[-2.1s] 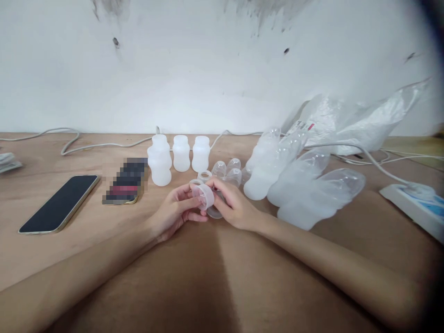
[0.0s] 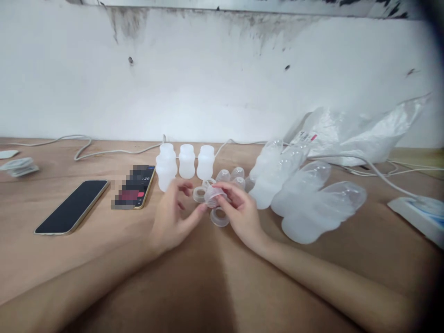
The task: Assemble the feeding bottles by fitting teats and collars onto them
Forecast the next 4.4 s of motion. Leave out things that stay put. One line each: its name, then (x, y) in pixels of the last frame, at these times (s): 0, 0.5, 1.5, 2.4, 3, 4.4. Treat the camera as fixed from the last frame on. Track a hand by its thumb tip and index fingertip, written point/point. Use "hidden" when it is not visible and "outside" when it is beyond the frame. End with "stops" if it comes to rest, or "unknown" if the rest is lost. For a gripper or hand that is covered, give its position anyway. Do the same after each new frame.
clear collar with teat: (214, 196) (213, 214) (192, 202) (214, 185) (221, 176) (221, 187)
frosted feeding bottle: (166, 171) (166, 170) (165, 169) (178, 181) (189, 185) (194, 199)
left hand: (201, 201)/(192, 186) (175, 177)/(159, 163) (174, 179)/(159, 165) (183, 184)/(171, 170) (193, 196)/(187, 172) (200, 209)/(201, 182)
right hand: (217, 195)/(212, 187) (219, 195)/(220, 188) (196, 209)/(186, 197) (212, 194)/(220, 176) (225, 180)/(221, 170) (216, 195)/(215, 178)

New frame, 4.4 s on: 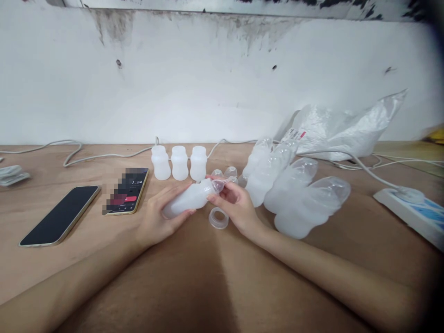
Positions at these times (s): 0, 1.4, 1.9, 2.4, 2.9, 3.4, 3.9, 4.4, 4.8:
clear collar with teat: (213, 188) (215, 190) (213, 183) (216, 192) (214, 186) (212, 185) (215, 191) (219, 182) (219, 181)
left hand: (193, 211)/(192, 184) (194, 212)/(194, 185) (191, 206)/(189, 183) (194, 215)/(195, 187) (192, 210)/(192, 185) (190, 208)/(194, 188) (194, 215)/(197, 189) (178, 193)/(189, 184) (189, 205)/(192, 191)
right hand: (207, 196)/(206, 179) (209, 199)/(213, 176) (213, 196)/(220, 174) (209, 201)/(216, 175) (212, 203)/(210, 180) (209, 198)/(216, 170) (207, 203)/(211, 176) (215, 191)/(211, 176) (214, 190)/(212, 176)

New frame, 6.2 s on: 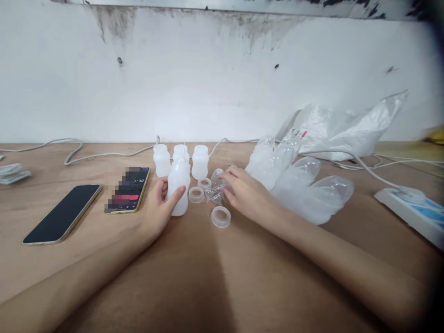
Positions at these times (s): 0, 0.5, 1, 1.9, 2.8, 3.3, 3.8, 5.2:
clear collar with teat: (181, 162) (181, 163) (182, 163) (211, 179) (210, 190) (209, 192) (266, 179) (284, 186)
frosted feeding bottle: (178, 190) (178, 191) (179, 191) (186, 195) (186, 202) (187, 204) (241, 205) (270, 209)
clear dome cap: hidden (230, 186) (228, 185) (221, 173) (218, 188) (217, 190) (276, 171) (293, 180)
left hand: (184, 186)/(178, 178) (185, 187)/(180, 179) (185, 187)/(181, 179) (191, 206)/(191, 182) (192, 213)/(193, 188) (192, 215)/(194, 189) (190, 214)/(194, 182) (192, 204)/(198, 192)
right hand: (226, 187)/(218, 182) (239, 182)/(229, 178) (236, 183)/(228, 187) (220, 185)/(211, 165) (216, 201)/(203, 179) (212, 204)/(200, 183) (261, 189)/(248, 162) (281, 189)/(282, 173)

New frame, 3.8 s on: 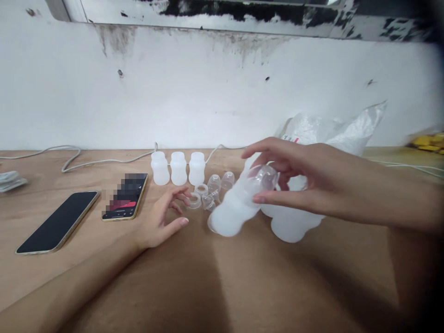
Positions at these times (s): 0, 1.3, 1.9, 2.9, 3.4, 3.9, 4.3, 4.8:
clear collar with teat: (255, 186) (275, 192) (285, 183) stops
frosted feeding bottle: (233, 211) (263, 214) stops
clear dome cap: (264, 179) (283, 186) (294, 176) stops
clear collar ring: (212, 225) (212, 225) (212, 225) (189, 212) (179, 204) (190, 202) (189, 202) (196, 208)
clear silicone teat: (210, 203) (210, 203) (210, 203) (206, 204) (209, 207) (208, 209) (207, 202) (200, 208)
left hand: (187, 220)/(190, 188) (188, 210)/(194, 198) (190, 210)/(193, 206) (199, 222)/(197, 201) (186, 202)/(190, 192) (193, 211)/(190, 195) (191, 211)/(191, 193) (194, 218)/(197, 196)
right hand: (251, 195)/(239, 169) (273, 194)/(273, 179) (202, 170)/(202, 159) (199, 208)/(196, 203) (212, 214)/(206, 211) (211, 214)/(202, 195) (209, 207)/(209, 196) (204, 211)/(203, 213)

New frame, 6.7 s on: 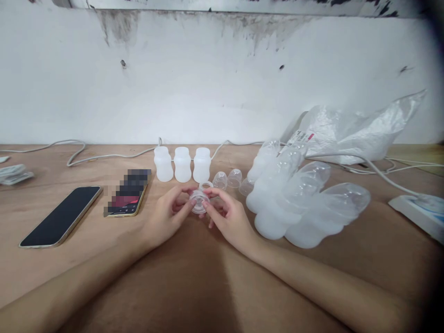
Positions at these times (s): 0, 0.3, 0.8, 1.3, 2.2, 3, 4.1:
clear collar ring: (198, 201) (201, 205) (202, 209) (202, 210) (203, 205) stops
clear silicone teat: (199, 203) (201, 207) (202, 211) (202, 213) (203, 207) stops
left hand: (196, 203)/(200, 192) (202, 201)/(199, 199) (206, 202)/(200, 204) (206, 202)/(201, 206) (201, 204)/(203, 198) (201, 202)/(197, 197) (201, 203)/(195, 202)
right hand: (203, 203)/(201, 193) (203, 203)/(203, 198) (202, 201)/(204, 202) (201, 202)/(203, 205) (203, 202)/(205, 200) (203, 202)/(205, 193) (202, 206)/(208, 198)

